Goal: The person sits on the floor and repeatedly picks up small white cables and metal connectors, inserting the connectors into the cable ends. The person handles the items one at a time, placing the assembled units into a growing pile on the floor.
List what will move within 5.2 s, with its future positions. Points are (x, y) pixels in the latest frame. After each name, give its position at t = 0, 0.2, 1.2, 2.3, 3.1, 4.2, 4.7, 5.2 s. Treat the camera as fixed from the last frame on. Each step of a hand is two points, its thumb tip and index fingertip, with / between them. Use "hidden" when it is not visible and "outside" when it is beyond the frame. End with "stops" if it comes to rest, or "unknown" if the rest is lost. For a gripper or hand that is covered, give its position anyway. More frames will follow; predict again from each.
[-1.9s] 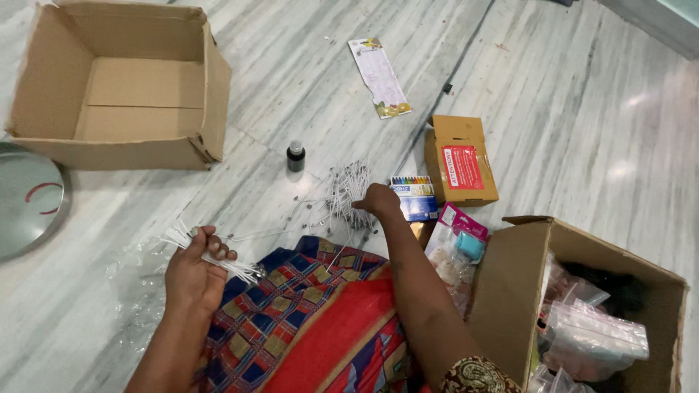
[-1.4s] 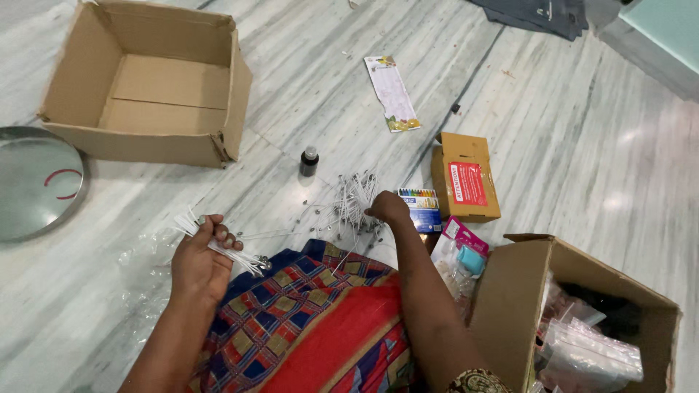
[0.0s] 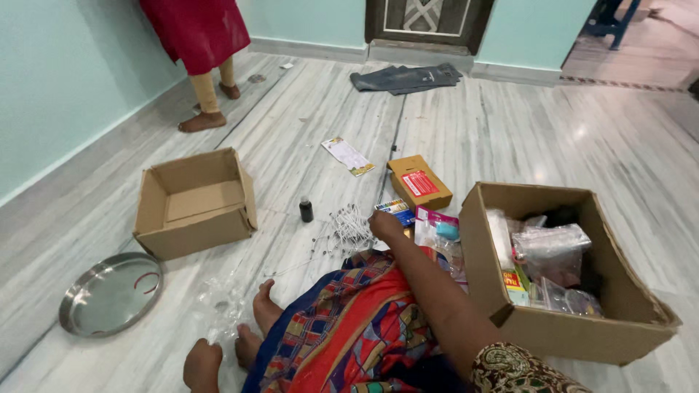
bundle of white cables with metal ends: hidden hidden (169, 302) hidden (292, 243) (261, 231) (282, 241) (298, 244)
clear plastic bag: (220, 308) (178, 308) (243, 257) (253, 269) stops
single white cable: hidden hidden hidden hidden hidden hidden (338, 244) (325, 220)
left hand: (217, 341)/(207, 346) (192, 330)/(177, 335) (209, 286)/(198, 284) unknown
right hand: (368, 220)/(373, 221) (374, 258)/(372, 252) (375, 274)/(376, 276) (338, 237)/(339, 243) (332, 221)/(331, 219) (342, 242)/(343, 242) (339, 245)/(340, 243) (320, 222)/(321, 218)

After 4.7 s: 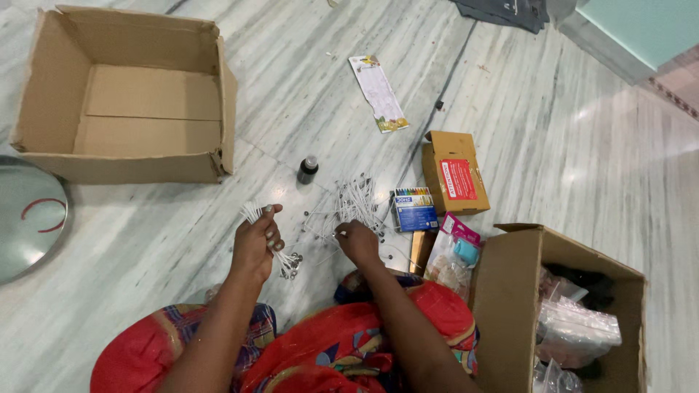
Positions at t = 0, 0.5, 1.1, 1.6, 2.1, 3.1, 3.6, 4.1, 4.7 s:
bundle of white cables with metal ends: (271, 240) (292, 246) (255, 221) (242, 212) (201, 220) (306, 254) (305, 246) (203, 216) (234, 227)
single white cable: (336, 234) (339, 223) (302, 233) hidden hidden hidden hidden hidden hidden
single white cable: hidden hidden hidden hidden (267, 254) (315, 240) hidden hidden hidden
left hand: (271, 208)/(282, 211) (291, 215)/(303, 213) (246, 197)/(264, 200) (238, 192)/(252, 193) (177, 189)/(196, 190) (308, 223)/(328, 227) (319, 224)/(326, 235) (195, 191)/(215, 190) (224, 198)/(239, 198)
right hand: (338, 236)/(339, 232) (331, 224)/(334, 218) (308, 239)/(312, 234) (305, 241)/(302, 237) (287, 264)/(279, 260) (320, 239)/(321, 229) (310, 209)/(287, 197) (289, 237)/(288, 227) (332, 248)/(331, 241)

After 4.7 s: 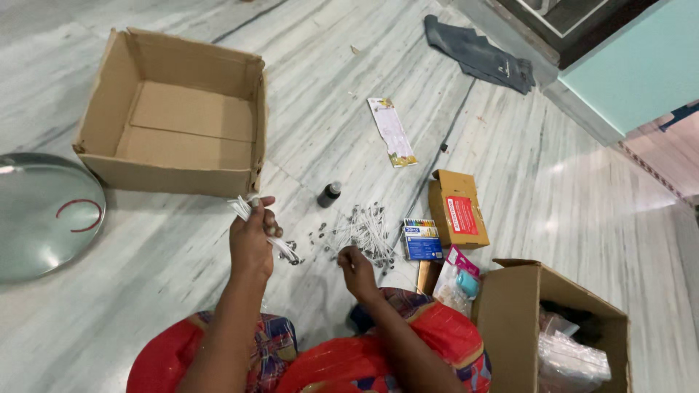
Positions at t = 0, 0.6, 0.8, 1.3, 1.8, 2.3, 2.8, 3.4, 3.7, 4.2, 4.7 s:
bundle of white cables with metal ends: (264, 229) (308, 261) (321, 258) (320, 255) (320, 248) (325, 253) (318, 250) (326, 261) (321, 271) (287, 246) (293, 250)
single white cable: (343, 255) (358, 268) (334, 251) (338, 249) (329, 245) (333, 240) hidden hidden hidden hidden hidden
single white cable: hidden hidden hidden hidden hidden hidden hidden hidden hidden (350, 245) (363, 254)
left hand: (259, 202)/(272, 203) (315, 232)/(325, 238) (326, 233)/(337, 238) (320, 231)/(331, 235) (321, 228)/(327, 224) (327, 230)/(333, 227) (325, 246)/(328, 246) (335, 257)/(336, 264) (332, 261)/(332, 270) (294, 214)/(300, 229) (293, 215)/(303, 217)
right hand: (341, 262)/(340, 255) (352, 251)/(352, 244) (337, 260)/(337, 255) (339, 253)/(339, 252) (335, 256)/(337, 256) (340, 257)/(343, 251) (358, 244)/(361, 238) (356, 242)/(349, 245) (354, 243)/(348, 233) (356, 247)/(360, 249) (366, 262)/(360, 250)

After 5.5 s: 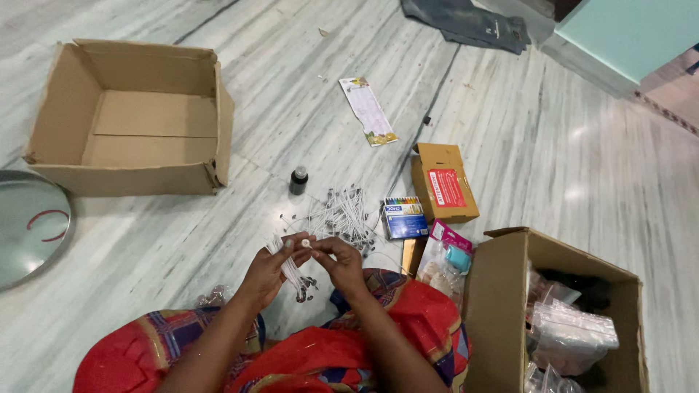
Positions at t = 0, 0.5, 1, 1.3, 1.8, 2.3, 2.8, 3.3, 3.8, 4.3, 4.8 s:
bundle of white cables with metal ends: (291, 269) (292, 272) (254, 249) (265, 262) (306, 274) (255, 262) (270, 261) (283, 253) (279, 251) (293, 263) (307, 278)
single white cable: hidden hidden (333, 237) (337, 246) (316, 265) hidden hidden hidden hidden hidden hidden
single white cable: hidden hidden hidden hidden hidden hidden (328, 251) (309, 244) hidden hidden hidden
single white cable: hidden hidden hidden hidden hidden hidden hidden hidden (321, 235) (338, 258) hidden
left hand: (290, 238)/(306, 237) (297, 242)/(316, 247) (251, 217)/(261, 220) (270, 232)/(279, 233) (314, 249)/(323, 252) (252, 230)/(264, 229) (270, 226)/(283, 233) (297, 257)/(304, 234) (274, 224)/(287, 232) (290, 232)/(303, 233) (326, 249)/(327, 262)
right hand: (312, 254)/(312, 247) (303, 280)/(297, 284) (334, 240)/(337, 233) (335, 251)/(335, 245) (322, 266)/(321, 260) (359, 224)/(359, 218) (326, 254)/(331, 253) (317, 244)/(313, 237) (318, 235)/(323, 235) (338, 257)/(346, 256) (334, 275)/(340, 256)

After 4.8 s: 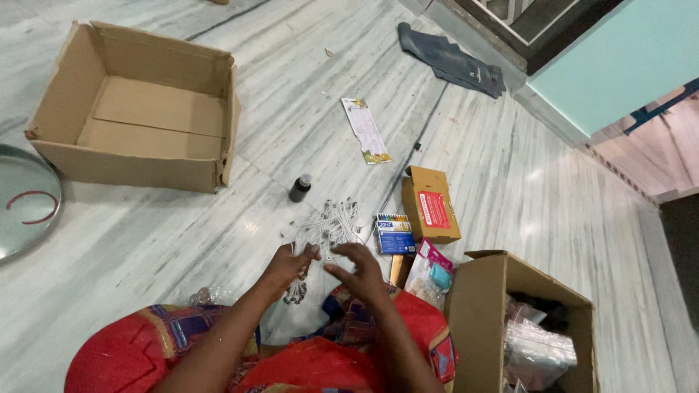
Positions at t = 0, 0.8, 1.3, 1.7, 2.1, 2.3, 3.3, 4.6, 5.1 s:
bundle of white cables with metal ends: (297, 273) (294, 276) (293, 278) (297, 258) (273, 247) (271, 252) (274, 244) (282, 250) (275, 240)
single white cable: hidden hidden hidden hidden hidden (328, 255) (333, 246) (294, 239) hidden
left hand: (318, 246)/(318, 259) (333, 268)/(327, 252) (295, 230)/(283, 250) (299, 232)/(306, 238) (269, 218)/(276, 228) (271, 223)/(278, 233) (273, 221)/(280, 224) (288, 231)/(293, 228) (277, 223)/(280, 219)
right hand: (327, 270)/(334, 252) (274, 265)/(268, 222) (287, 289)/(285, 287) (293, 274)/(293, 289) (346, 226)/(350, 228) (331, 255)/(334, 249) (329, 245)/(333, 243) (301, 252)/(302, 248) (325, 266)/(330, 263)

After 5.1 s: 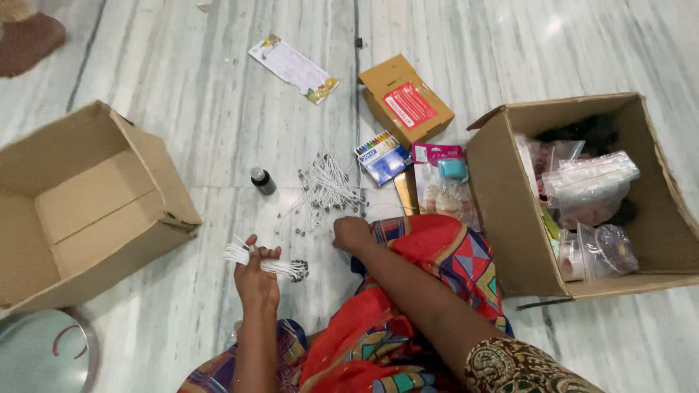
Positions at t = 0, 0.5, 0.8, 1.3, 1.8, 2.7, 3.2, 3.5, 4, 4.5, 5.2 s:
bundle of white cables with metal ends: (265, 262) (270, 273) (269, 273) (296, 277) (290, 287) (239, 285) (302, 286) (298, 283) (221, 281) (283, 292) (268, 279)
single white cable: hidden hidden hidden hidden (308, 243) (299, 261) (315, 256) hidden hidden hidden hidden
single white cable: hidden hidden hidden hidden hidden hidden hidden hidden hidden (324, 261) (302, 254)
left hand: (255, 248)/(257, 240) (260, 254)/(264, 247) (261, 255)/(266, 249) (292, 258)/(302, 255) (273, 265)/(281, 261) (223, 267)/(230, 263) (304, 266)/(313, 260) (292, 261)/(298, 259) (203, 269)/(203, 260) (275, 268)/(281, 263) (255, 264)/(261, 261)
right hand: (337, 240)/(342, 234) (333, 241)/(319, 236) (326, 242)/(325, 241) (309, 263)/(308, 260) (311, 244)/(307, 240) (310, 261)/(309, 256) (315, 259)/(314, 255) (305, 252)/(301, 246) (311, 285)/(306, 281) (321, 262)/(323, 253) (306, 260)/(306, 255)

